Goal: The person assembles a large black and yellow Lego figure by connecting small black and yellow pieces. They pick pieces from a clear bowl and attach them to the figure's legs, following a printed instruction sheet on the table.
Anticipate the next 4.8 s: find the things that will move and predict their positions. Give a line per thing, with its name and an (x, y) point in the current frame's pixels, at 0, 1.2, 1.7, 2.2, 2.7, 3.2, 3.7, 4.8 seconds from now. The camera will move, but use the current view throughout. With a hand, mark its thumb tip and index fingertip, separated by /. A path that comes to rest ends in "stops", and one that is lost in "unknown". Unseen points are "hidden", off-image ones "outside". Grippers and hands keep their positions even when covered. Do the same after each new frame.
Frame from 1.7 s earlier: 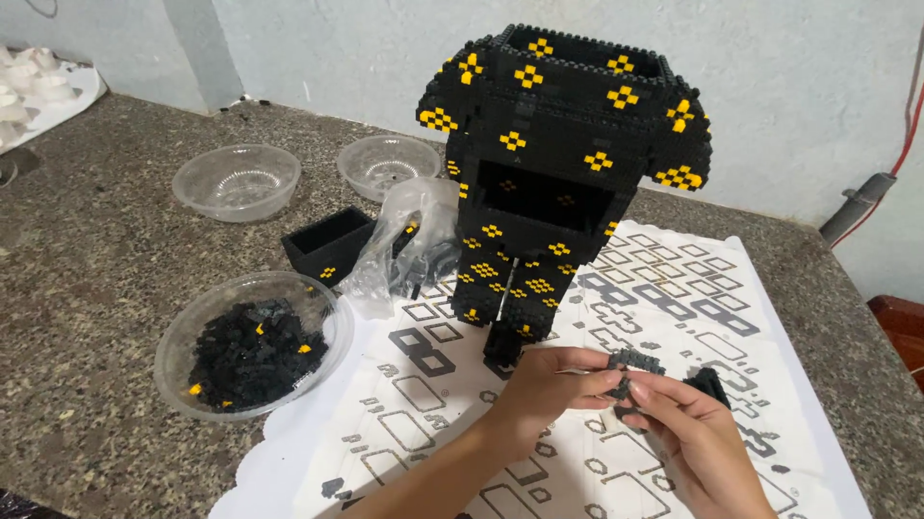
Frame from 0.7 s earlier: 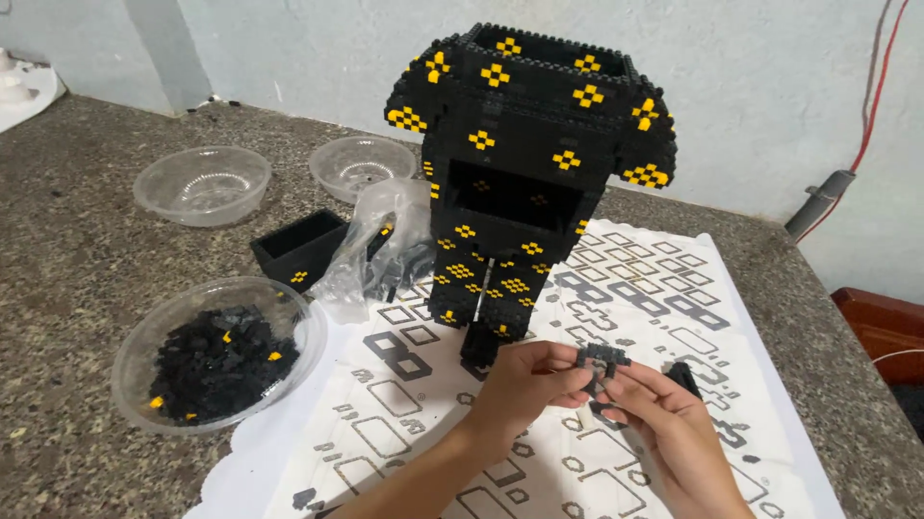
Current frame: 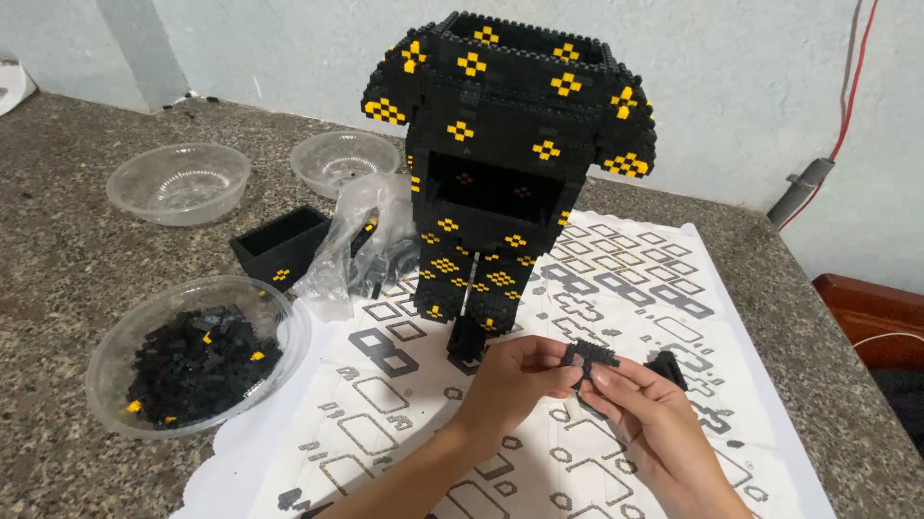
small black brick assembly: (588, 362) (592, 358) (589, 358) (582, 364) (582, 368) (578, 370) (592, 371) (582, 388)
small white brick separator tool: (572, 411) (572, 411) (572, 411) hidden hidden hidden (568, 396) (585, 373)
left hand: (578, 371)/(574, 357) (581, 371)/(576, 356) (580, 369)/(572, 357) (577, 358)/(590, 347) (574, 360)/(584, 350) (572, 363)/(585, 359) (548, 399)/(546, 389) (564, 375)/(585, 363)
right hand: (597, 377)/(589, 369) (599, 378)/(597, 363) (596, 379)/(596, 363) (592, 381)/(586, 366) (591, 378)/(594, 355) (583, 383)/(581, 348) (615, 365)/(605, 363) (594, 389)/(587, 377)

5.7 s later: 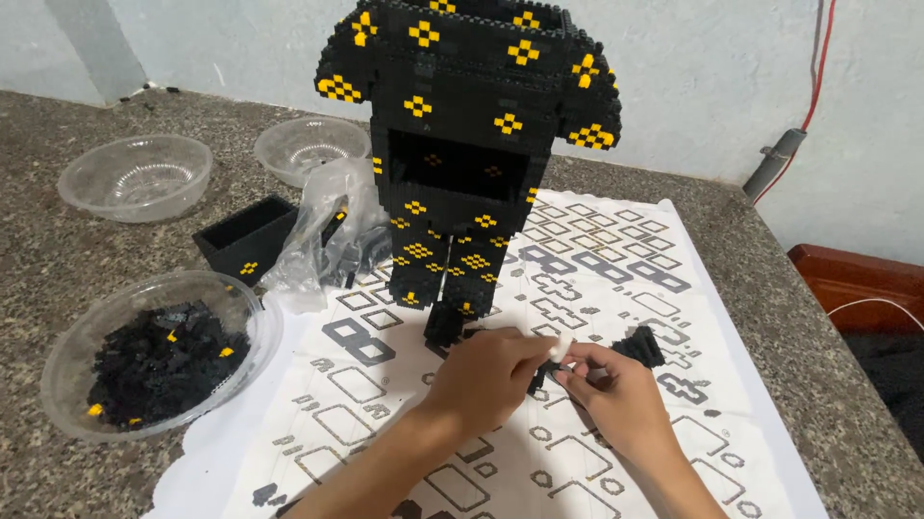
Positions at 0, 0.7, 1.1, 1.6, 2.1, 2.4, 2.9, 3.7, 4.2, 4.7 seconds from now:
small white brick separator tool: (560, 349) (550, 353) (552, 355) (562, 349) (553, 354) (561, 348) (565, 347) (550, 371) (557, 351) (548, 350)
left hand: (538, 354)/(557, 346) (526, 361)/(551, 347) (527, 363)/(550, 354) (537, 356)/(559, 344) (525, 362)/(552, 347) (535, 358)/(557, 349) (550, 346)/(559, 357) (544, 369)/(544, 388) (544, 349)/(547, 366) (526, 352)/(514, 383)

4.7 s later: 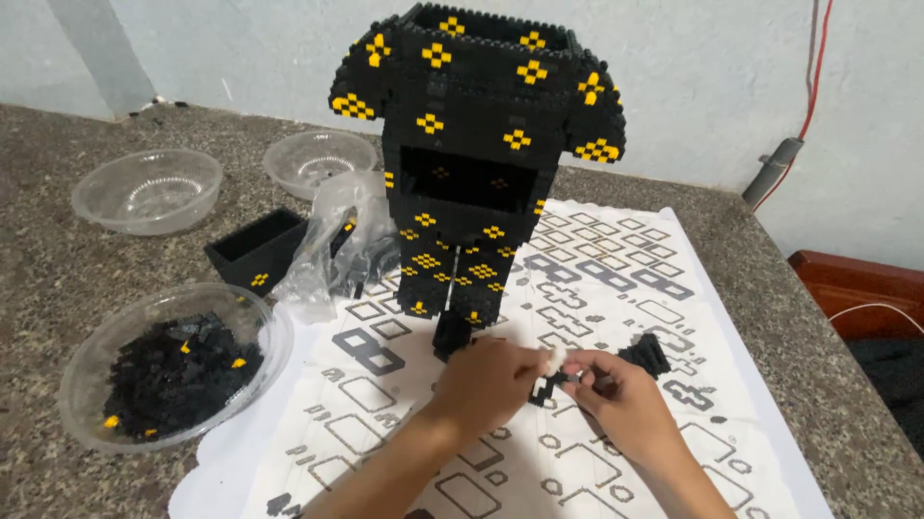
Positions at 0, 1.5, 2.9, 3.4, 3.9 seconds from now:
small white brick separator tool: (556, 359) (564, 378) (566, 361) (560, 357) (549, 348)
left hand: (534, 361)/(523, 392) (555, 376)/(544, 402) (549, 360)/(555, 380) (538, 365)/(537, 387) (528, 349)/(547, 346)

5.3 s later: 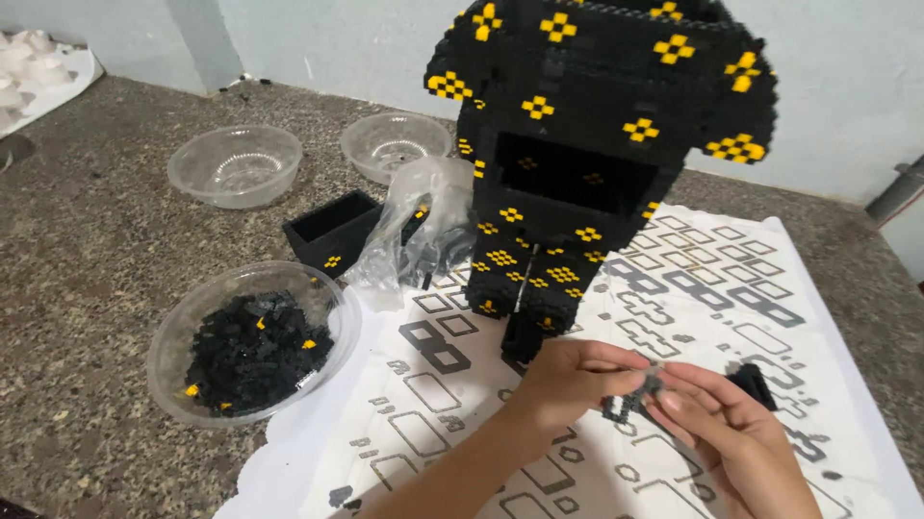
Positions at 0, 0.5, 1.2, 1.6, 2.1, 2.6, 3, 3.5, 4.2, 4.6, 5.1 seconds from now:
left hand: (642, 374)/(647, 366) (646, 375)/(646, 365) (647, 392)/(650, 365) (646, 399)/(650, 365) (641, 384)/(648, 363) (636, 365)/(647, 367) (640, 379)/(653, 376) (640, 383)/(655, 386) (651, 380)/(655, 375) (655, 378)/(660, 378) (650, 387)/(660, 386)
right hand: (668, 395)/(659, 365) (665, 409)/(660, 373) (675, 398)/(672, 374) (674, 398)/(673, 376) (658, 392)/(651, 368) (667, 397)/(656, 379) (666, 395)/(654, 379) (662, 401)/(654, 383) (652, 403)/(656, 370) stops

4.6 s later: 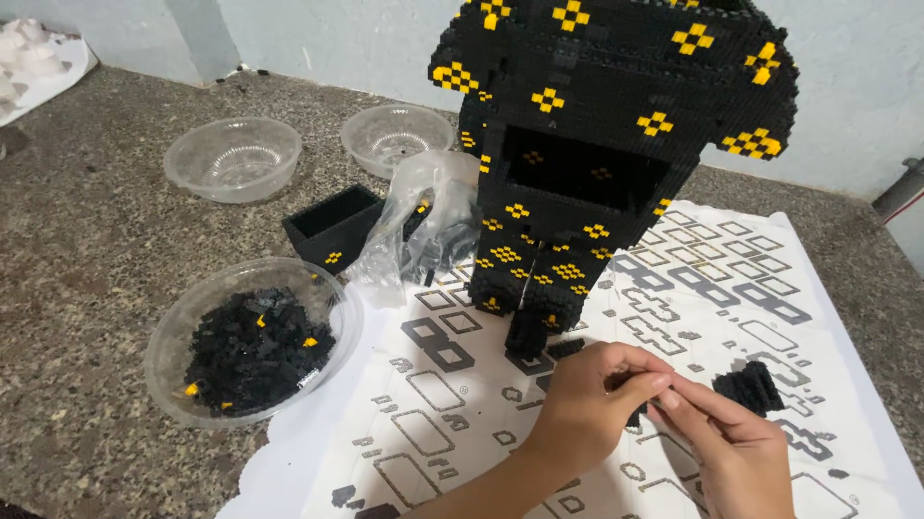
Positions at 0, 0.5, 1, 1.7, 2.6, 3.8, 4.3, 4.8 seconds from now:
small black brick assembly: (638, 402) (636, 406) (655, 411) (648, 400) (651, 400) (652, 391) (628, 378) (647, 396)
small narrow black brick: hidden hidden hidden hidden hidden (649, 457) (662, 428) (674, 400)
left hand: (662, 375)/(666, 375) (657, 384)/(666, 383) (662, 399)/(668, 385) (660, 381)/(669, 372) (659, 379)/(671, 371) (662, 367)/(665, 356) (637, 353)/(653, 344) (652, 386)/(665, 375)
right hand: (666, 398)/(667, 374) (664, 400)/(662, 371) (669, 407)/(667, 381) (680, 396)/(669, 369) (674, 397)/(668, 367) (675, 390)/(655, 364) (642, 439)/(625, 427) (670, 416)/(658, 378)

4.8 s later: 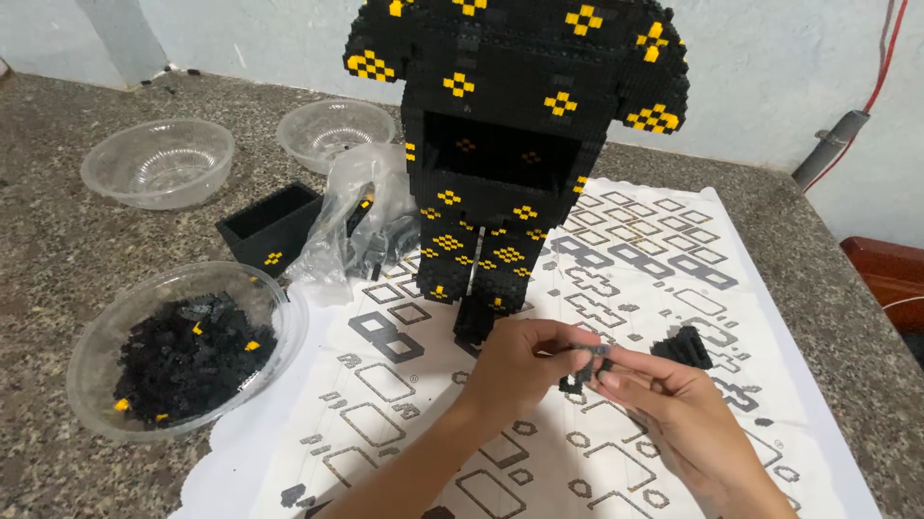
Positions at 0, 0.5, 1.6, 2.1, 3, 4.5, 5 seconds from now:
left hand: (586, 356)/(599, 344) (574, 354)/(596, 340) (575, 361)/(605, 353) (581, 366)/(606, 359) stops

